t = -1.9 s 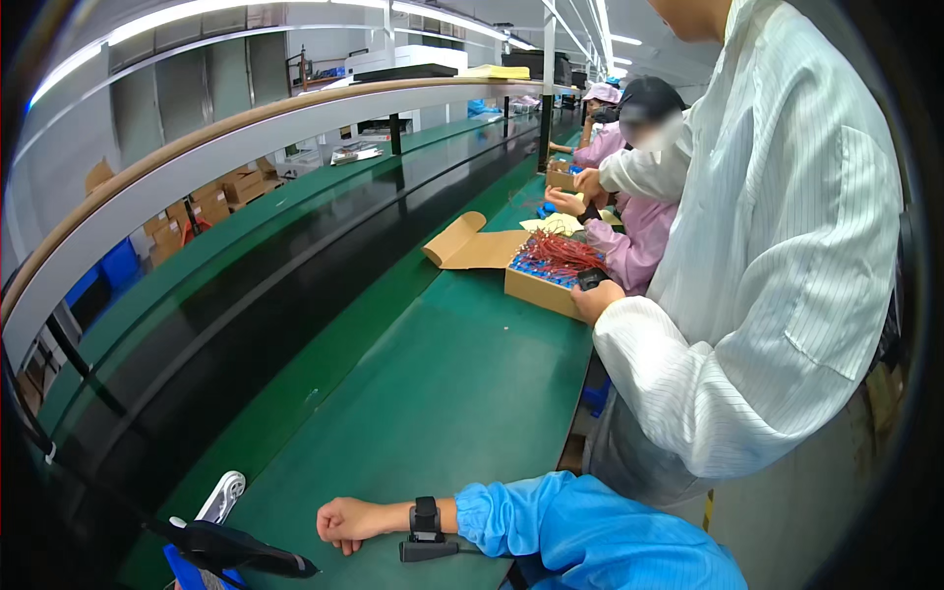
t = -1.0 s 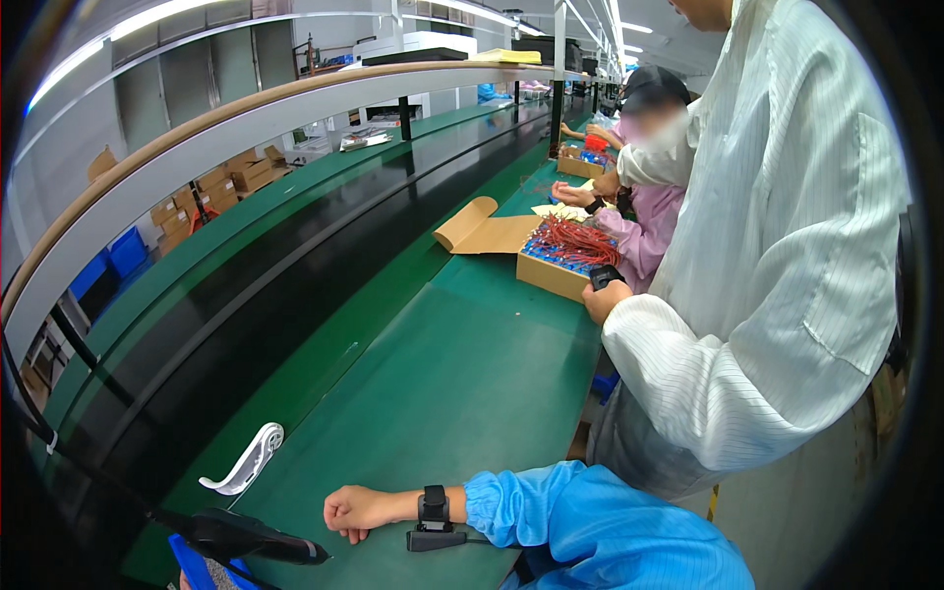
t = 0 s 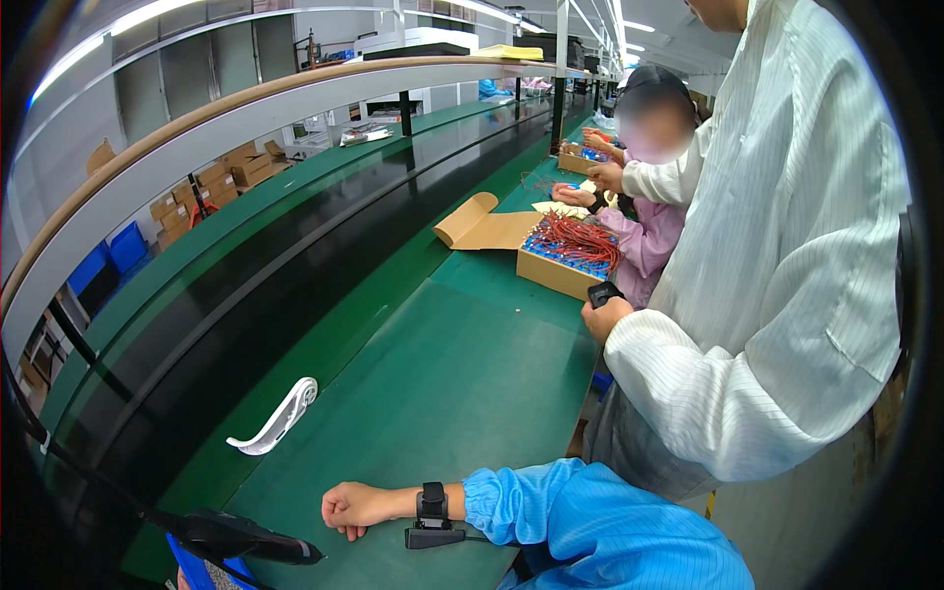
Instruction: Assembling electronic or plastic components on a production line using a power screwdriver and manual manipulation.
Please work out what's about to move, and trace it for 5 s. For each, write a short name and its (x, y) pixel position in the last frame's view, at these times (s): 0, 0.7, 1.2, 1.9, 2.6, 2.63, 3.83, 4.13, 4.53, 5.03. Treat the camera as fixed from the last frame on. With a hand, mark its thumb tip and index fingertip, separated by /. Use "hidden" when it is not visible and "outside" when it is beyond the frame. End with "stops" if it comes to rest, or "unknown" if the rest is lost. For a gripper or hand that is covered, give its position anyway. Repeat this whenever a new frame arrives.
left hand: (182, 576)/(174, 570) (171, 587)/(163, 579) outside/(158, 586) outside/(160, 589) outside outside outside stops
right hand: (330, 521)/(335, 522) (316, 542)/(321, 544) (305, 554)/(311, 554) (290, 569)/(295, 572) (279, 536)/(267, 548) (279, 535)/(265, 547) (291, 519)/(293, 514) stops

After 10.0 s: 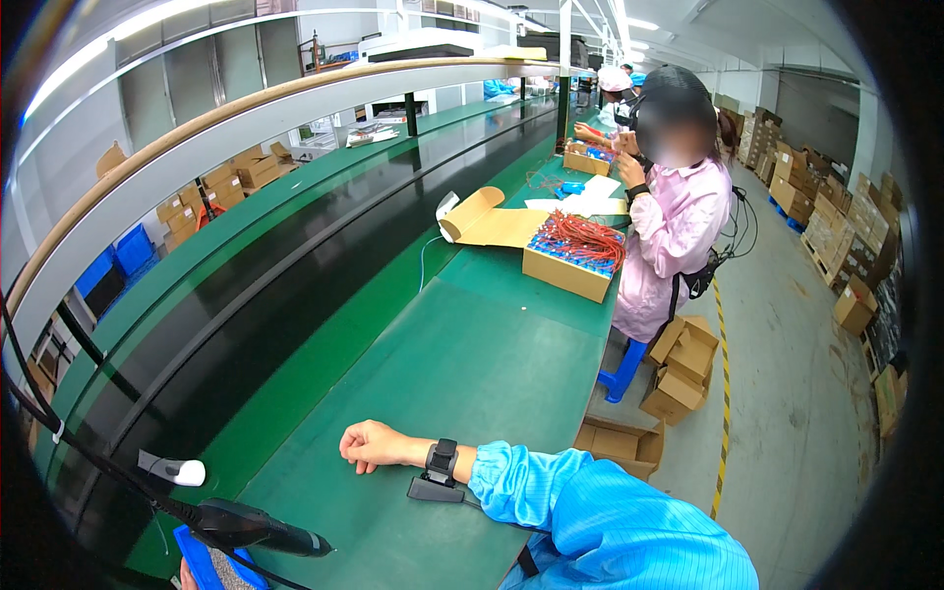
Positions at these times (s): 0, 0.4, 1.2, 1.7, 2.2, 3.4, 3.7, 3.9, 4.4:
white plastic housing with wire: (173, 471) (173, 471) (173, 471) (173, 471) (173, 471) (339, 542) (364, 568) (369, 576) (369, 576)
black electric screwdriver: (254, 528) (254, 528) (254, 528) (254, 528) (254, 528) (254, 528) (254, 528) (254, 528) (279, 507)
left hand: (186, 569)/(184, 561) (187, 570)/(183, 561) (186, 570)/(182, 560) (189, 573)/(187, 557) (187, 572)/(187, 557) (179, 577)/(153, 547) (229, 560)/(213, 546) (240, 559)/(236, 558) (234, 563)/(233, 563)
right hand: (347, 453)/(346, 455) (347, 454)/(345, 455) (347, 453)/(345, 454) (350, 452)/(350, 453) (338, 440)/(339, 442) (388, 480)/(390, 490) (391, 514)/(388, 520) (391, 521)/(376, 509) (309, 552)/(272, 495)

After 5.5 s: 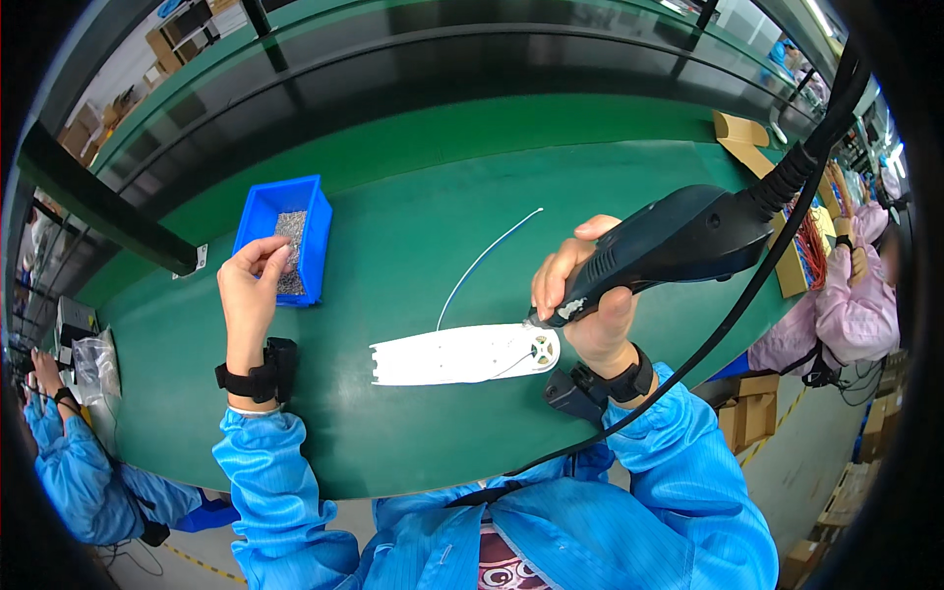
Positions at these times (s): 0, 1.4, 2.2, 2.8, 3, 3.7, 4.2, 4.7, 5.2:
black electric screwdriver: (656, 251) (635, 236) (690, 304) (690, 296) (684, 287) (641, 285) (618, 283) (611, 288) (605, 295)
blue bin of screws: (283, 240) (283, 240) (283, 240) (283, 240) (283, 260) (280, 276) stops
left hand: (281, 248)/(287, 246) (450, 358)/(447, 351) (505, 384)/(503, 373) (242, 255)/(207, 230) (254, 285)/(235, 261) (301, 289)/(296, 288) (291, 287)/(287, 288) (277, 281)/(270, 285) (441, 354)/(434, 346)
right hand: (627, 305)/(575, 226) (597, 304)/(554, 232) (704, 385)/(611, 263) (701, 366)/(605, 256) (690, 356)/(599, 252) (641, 351)/(567, 251) (598, 354)/(530, 259) (583, 360)/(520, 266) (585, 369)/(522, 258)

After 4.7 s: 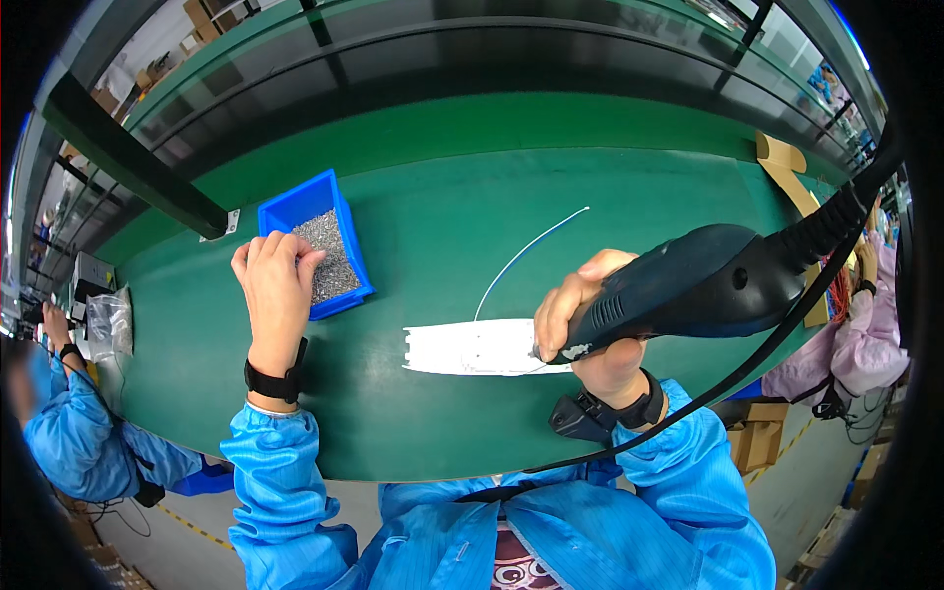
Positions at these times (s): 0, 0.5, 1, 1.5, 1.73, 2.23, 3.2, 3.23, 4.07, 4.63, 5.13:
white plastic housing with wire: (488, 347) (497, 348) (498, 345) (519, 336) (519, 336) (519, 336) (519, 341) (519, 339) (525, 341) (535, 367) (646, 4)
black electric screwdriver: (679, 292) (655, 299) (650, 316) (728, 320) (739, 333) (754, 354) (715, 326) (712, 326) (725, 346) (826, 243) (836, 171)
left hand: (311, 252)/(303, 255) (476, 342)/(471, 334) (476, 336)/(467, 330) (522, 379)/(521, 370) (538, 386)/(533, 378) (551, 397)/(546, 373) (502, 374)/(505, 313) (502, 373)/(506, 313) (497, 365)/(504, 304) (488, 381)/(493, 314) (442, 90)/(441, 36)
right hand: (634, 362)/(575, 261) (635, 371)/(577, 253) (621, 403)/(581, 304) (756, 392)/(689, 259) (752, 409)/(691, 279) (742, 434)/(692, 310) (686, 384)/(635, 288) (685, 386)/(636, 288) (653, 382)/(622, 270) (628, 214)/(640, 156) (629, 218)/(660, 172)

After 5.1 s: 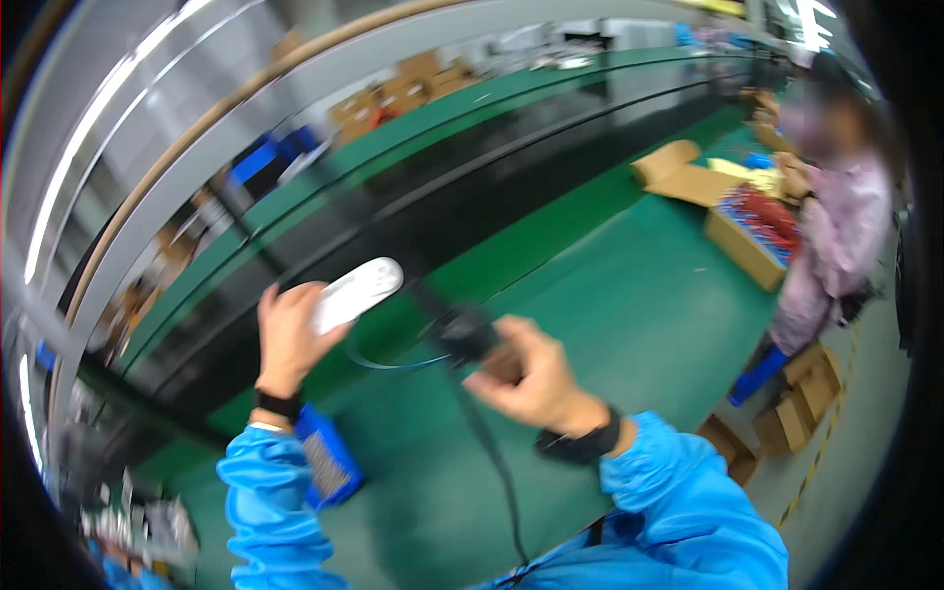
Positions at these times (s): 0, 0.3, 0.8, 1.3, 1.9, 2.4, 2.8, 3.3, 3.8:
white plastic housing with wire: (348, 298) (347, 293) (420, 299) stops
black electric screwdriver: (475, 342) (441, 378) (390, 423) stops
left hand: (337, 334)/(317, 296) (322, 324)/(308, 291) (318, 368)/(305, 331) (348, 489)/(328, 467) (405, 516)/(391, 487) stops
right hand: (471, 382)/(485, 331) (438, 417)/(449, 365) (460, 359)/(464, 339) (474, 359)/(480, 350) (479, 391)/(481, 370) (479, 390)/(481, 370) (481, 376)/(480, 356) (494, 335)/(493, 339) (490, 336)/(489, 339)

